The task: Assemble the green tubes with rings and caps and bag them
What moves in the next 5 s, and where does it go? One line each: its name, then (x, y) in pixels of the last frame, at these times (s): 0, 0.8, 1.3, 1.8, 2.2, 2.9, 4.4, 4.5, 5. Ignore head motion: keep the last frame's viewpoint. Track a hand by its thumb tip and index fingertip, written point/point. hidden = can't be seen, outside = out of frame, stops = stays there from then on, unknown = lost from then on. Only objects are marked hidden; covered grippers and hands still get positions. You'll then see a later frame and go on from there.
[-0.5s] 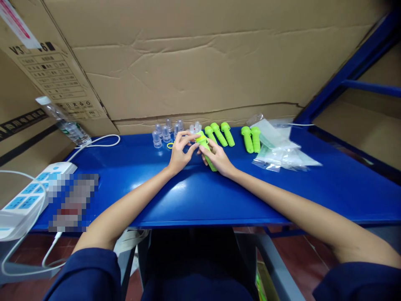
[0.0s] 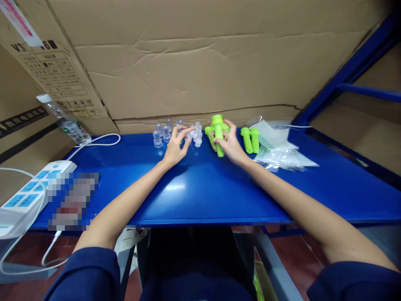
green plastic tube: (219, 135) (235, 134) stops
green plastic tube: (247, 140) (245, 136) (245, 134) (246, 125) (207, 146) (204, 153) (210, 158) stops
small yellow ring: hidden (179, 143) (179, 139) (178, 134) (185, 137) (192, 137) (201, 141) stops
left hand: (192, 139)/(194, 130) (180, 146)/(180, 146) (179, 139)/(180, 141) (174, 131)/(174, 133) (181, 134)/(182, 132) (189, 138)/(191, 137) (202, 145)/(205, 138) (201, 144)/(204, 138) (199, 147)/(204, 137)
right hand: (213, 140)/(221, 120) (234, 132)/(230, 137) (242, 139)/(246, 131) (243, 126)/(250, 112) (203, 143)/(202, 126) (198, 151)/(195, 140) (197, 154)/(196, 138) (196, 154)/(198, 140) (197, 154)/(204, 145)

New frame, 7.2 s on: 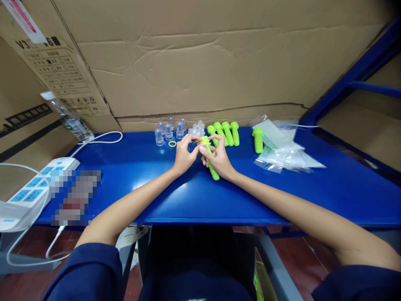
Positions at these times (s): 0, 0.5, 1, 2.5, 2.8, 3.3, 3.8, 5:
right hand: (200, 148)/(209, 141) (198, 149)/(209, 142) (198, 149)/(208, 142) (205, 141)/(210, 141) (205, 142)/(208, 137) (202, 145)/(209, 141) stops

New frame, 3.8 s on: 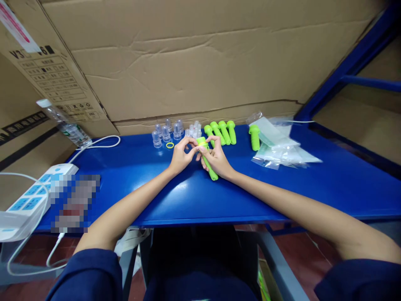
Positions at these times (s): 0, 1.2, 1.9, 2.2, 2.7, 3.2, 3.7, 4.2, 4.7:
green plastic tube: (207, 158) (208, 158) (203, 152) (202, 154) (202, 153) (249, 120) (240, 130) stops
small yellow ring: (170, 145) (170, 145) (170, 145) (170, 145) (170, 145) (170, 145) (171, 144) (172, 143) (173, 138)
left hand: (200, 146)/(197, 147) (200, 145)/(198, 143) (198, 141)/(196, 139) (197, 142)/(196, 143) (195, 139)/(193, 139) (186, 133)/(187, 132) (180, 136)/(183, 131) (173, 145)/(175, 144) (171, 142)/(179, 139)
right hand: (199, 147)/(206, 144) (198, 146)/(206, 143) (199, 144)/(203, 142) (198, 146)/(198, 146) (197, 148)/(193, 145) (241, 127)/(239, 122) (238, 135)/(241, 125) (243, 132)/(244, 128) (248, 131)/(254, 123)

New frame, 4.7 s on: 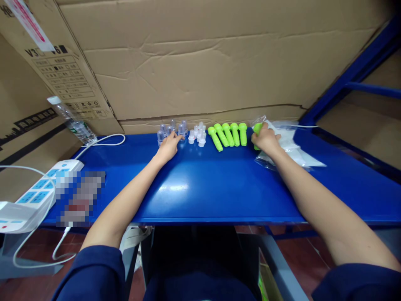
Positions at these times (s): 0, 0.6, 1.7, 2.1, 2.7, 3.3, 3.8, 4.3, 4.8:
green plastic tube: (258, 135) (222, 136) (205, 149) (209, 148) (215, 149) (211, 148) (210, 150) (212, 151) (217, 151)
small yellow ring: (178, 138) (186, 144) (191, 142) (195, 141) (197, 142) (200, 142) (200, 143) (203, 140) (207, 137)
left hand: (176, 142)/(184, 139) (188, 142)/(191, 139) (191, 141)/(197, 137) (197, 136)/(202, 138) (203, 139)/(208, 138) (206, 140)/(211, 138) (201, 132)/(211, 134) (204, 135)/(212, 140) (204, 140)/(202, 139)
right hand: (253, 134)/(258, 125) (216, 139)/(214, 125) (202, 154)/(195, 142) (204, 154)/(198, 141) (204, 155)/(201, 136) (201, 154)/(201, 138) (199, 154)/(199, 134) (200, 155)/(199, 139) (203, 147)/(209, 137)

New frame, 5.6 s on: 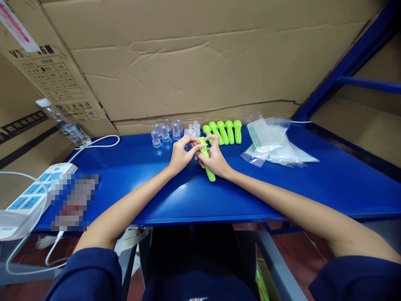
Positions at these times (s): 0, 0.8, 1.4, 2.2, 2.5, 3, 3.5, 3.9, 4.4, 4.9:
green plastic tube: (207, 160) (208, 159) (206, 156) (206, 156) (204, 156) (206, 152) (206, 153) (207, 154) (205, 150) (202, 148)
left hand: (204, 145)/(200, 144) (204, 146)/(201, 142) (202, 144)/(199, 140) (198, 142)/(195, 141) (195, 141)/(193, 141) (197, 143)/(194, 140) stops
right hand: (195, 154)/(205, 143) (195, 154)/(204, 142) (196, 148)/(207, 141) (195, 149)/(205, 141) (196, 146)/(200, 141) (200, 142)/(198, 142) (200, 142)/(199, 145) (198, 145)/(196, 143) (200, 150)/(200, 138) (200, 151)/(201, 134)

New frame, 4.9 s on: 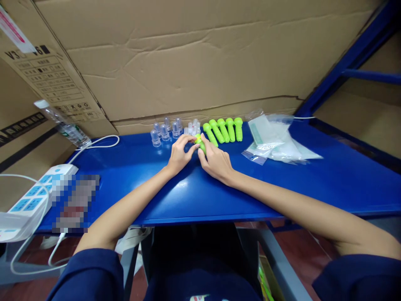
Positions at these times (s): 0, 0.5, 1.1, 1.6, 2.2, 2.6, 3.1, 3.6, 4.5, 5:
green plastic tube: (202, 146) (201, 148) (202, 147) (202, 148) (202, 153) (201, 152) (203, 153) (205, 153) (249, 127) (245, 128)
left hand: (199, 144)/(197, 141) (196, 143)/(196, 142) (196, 142)/(196, 140) (197, 140)/(195, 141) (196, 140)/(194, 139) (195, 140)/(190, 141) (197, 141)/(193, 141) (195, 143)/(195, 140) (191, 146)/(196, 147) (190, 146)/(196, 148)
right hand: (201, 150)/(201, 132) (199, 152)/(199, 134) (199, 149)/(196, 134) (196, 153)/(199, 138) (194, 150)/(199, 141) (193, 152)/(196, 139) (194, 151)/(198, 141) (199, 146)/(201, 139) (240, 133)/(251, 118) (238, 126)/(248, 118)

